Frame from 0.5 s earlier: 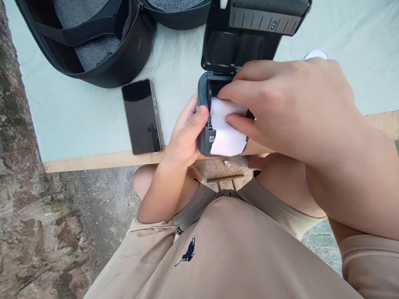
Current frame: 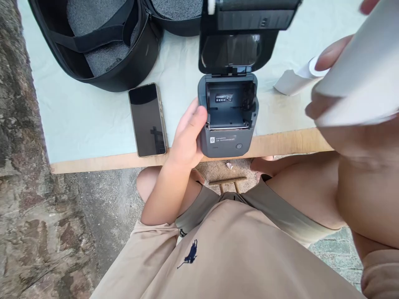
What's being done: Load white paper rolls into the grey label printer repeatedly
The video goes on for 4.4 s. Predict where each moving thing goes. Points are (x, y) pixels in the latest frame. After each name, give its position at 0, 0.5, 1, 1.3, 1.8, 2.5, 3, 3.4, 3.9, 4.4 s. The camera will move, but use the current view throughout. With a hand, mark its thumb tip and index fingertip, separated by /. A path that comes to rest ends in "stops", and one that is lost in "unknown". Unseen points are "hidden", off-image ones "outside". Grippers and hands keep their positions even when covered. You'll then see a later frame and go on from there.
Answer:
grey label printer: (228, 108) (217, 104) (218, 104) (218, 105) (218, 105) (218, 113) (218, 110) (216, 103) (216, 102) (222, 105)
white paper roll with wide black core: (365, 79) (274, 110) (262, 111) stops
white paper roll with narrow core: (300, 76) (300, 76) (300, 76) (303, 77) (346, 35) (233, 98) (211, 107) (214, 110) (217, 117) (224, 125)
left hand: (200, 101)/(222, 100) (184, 98)/(216, 94) (183, 98)/(213, 101) (186, 96)/(213, 97) (187, 95)/(214, 92) (197, 102)/(214, 93) (197, 100)/(213, 95) (213, 119)/(208, 95) (211, 125)/(205, 93) (221, 138)/(209, 90)

